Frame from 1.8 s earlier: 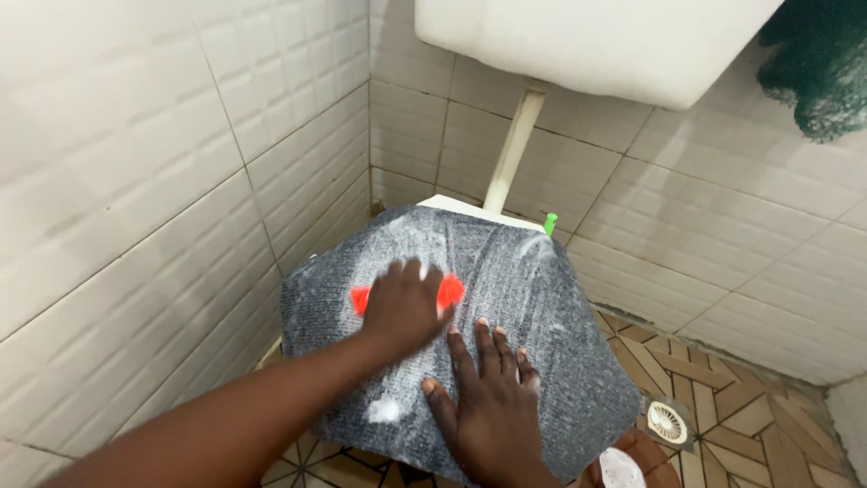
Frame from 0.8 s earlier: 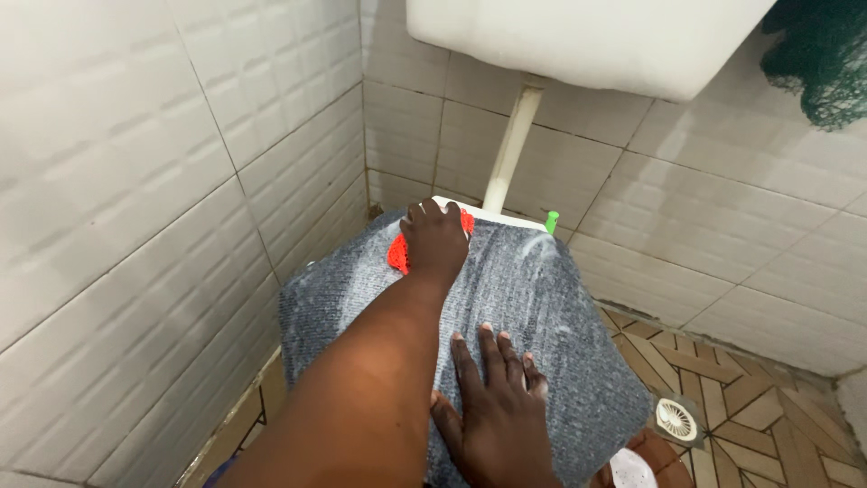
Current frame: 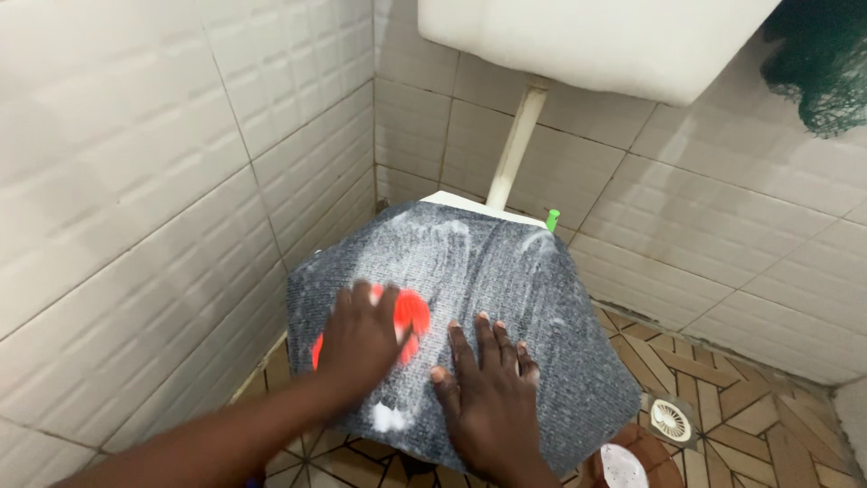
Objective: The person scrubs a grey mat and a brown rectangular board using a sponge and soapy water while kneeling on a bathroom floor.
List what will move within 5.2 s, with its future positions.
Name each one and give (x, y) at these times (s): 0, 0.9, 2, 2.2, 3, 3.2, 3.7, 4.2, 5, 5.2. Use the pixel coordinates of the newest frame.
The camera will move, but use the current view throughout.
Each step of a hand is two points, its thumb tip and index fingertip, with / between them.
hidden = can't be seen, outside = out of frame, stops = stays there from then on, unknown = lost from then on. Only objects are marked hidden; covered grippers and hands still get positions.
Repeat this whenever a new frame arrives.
red mesh sponge: (383, 327) (379, 371) (446, 327) (407, 231) (505, 223) (404, 204) (387, 337) (410, 244) (547, 250) (446, 210)
left hand: (410, 327)/(394, 288) (418, 391)/(402, 351) (476, 348)/(472, 312) (425, 224)/(408, 203) (508, 217)/(499, 209) (410, 201)/(396, 182) (402, 353)/(383, 309) (414, 239)/(401, 225) (542, 261)/(541, 233) (456, 218)/(445, 192)
right hand: (437, 370)/(459, 324) (438, 370)/(459, 325) (498, 366)/(499, 349) (488, 365)/(484, 358) (484, 363)/(488, 362) (482, 364)/(484, 364) (481, 362)/(487, 361) (479, 362)/(483, 359) (480, 362)/(486, 354) (482, 362)/(487, 362)

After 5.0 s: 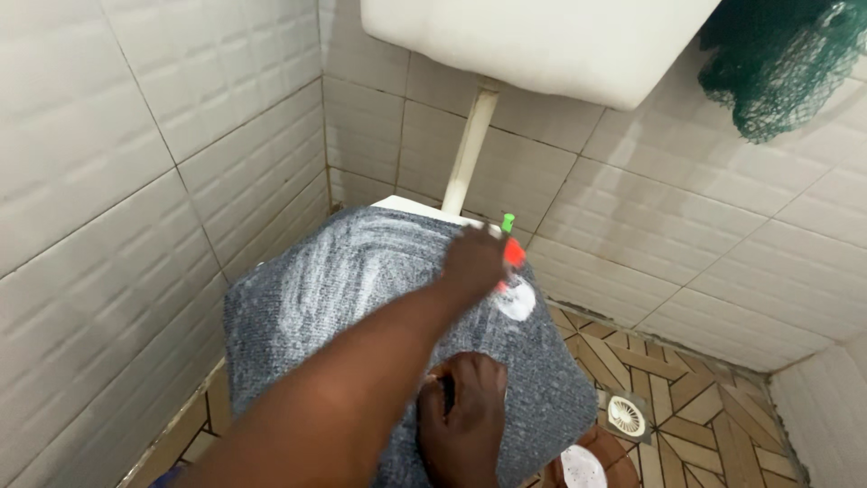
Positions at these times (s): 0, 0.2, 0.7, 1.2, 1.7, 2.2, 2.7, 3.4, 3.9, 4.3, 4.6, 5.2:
red mesh sponge: (504, 258) (400, 218) (378, 372) (402, 292) (534, 316) (348, 231) (397, 406) (355, 234) (512, 284) (352, 222) (376, 297) (360, 269)
left hand: (499, 270)/(498, 240) (411, 227)/(399, 199) (391, 387)/(372, 357) (414, 295)/(390, 272) (557, 326)/(563, 297) (366, 225)/(347, 208) (411, 425)/(401, 390) (367, 210)/(355, 208) (536, 295)/(535, 269) (364, 218)/(343, 204) (386, 312)/(363, 283) (364, 264)/(345, 245)
right hand: (431, 381)/(438, 372) (434, 381)/(439, 380) (435, 383)/(440, 378) (431, 383)/(436, 378) (426, 376)/(452, 345) (435, 381)/(439, 378) (436, 380)/(441, 374) (435, 384)/(437, 374) (436, 381)/(447, 359) (438, 382)/(440, 376) stops

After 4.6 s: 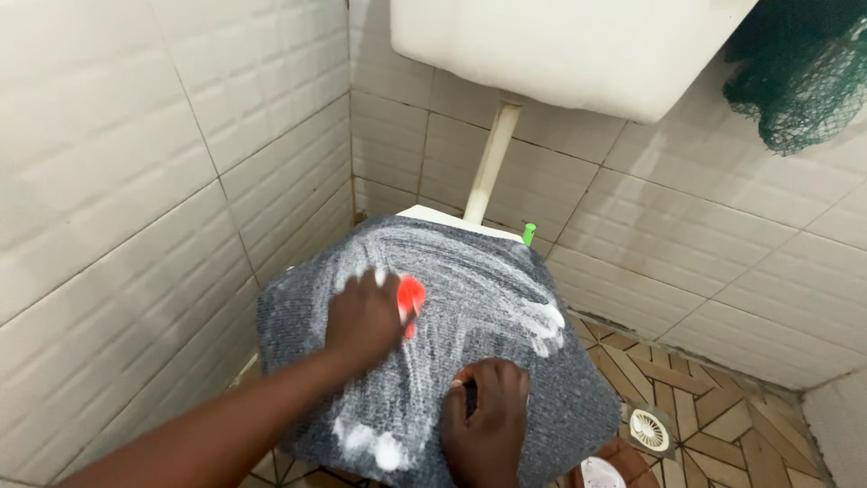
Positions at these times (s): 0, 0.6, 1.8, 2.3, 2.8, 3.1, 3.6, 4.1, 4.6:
red mesh sponge: (401, 301) (386, 273) (388, 242) (410, 393) (387, 242) (370, 333) (319, 258) (306, 352) (396, 324)
left hand: (411, 315)/(389, 287) (390, 269)/(372, 250) (394, 239)/(373, 228) (426, 407)/(403, 372) (393, 238)/(372, 222) (379, 340)/(355, 313) (328, 242)/(299, 234) (311, 329)/(307, 339) (371, 275)/(401, 280)
right hand: (458, 385)/(463, 381) (458, 385)/(461, 381) (461, 382)/(463, 377) (460, 383)/(462, 377) (459, 379)/(462, 372) (459, 381)/(462, 375) (457, 378)/(460, 371) (457, 377)/(461, 370) (442, 341)/(447, 329)

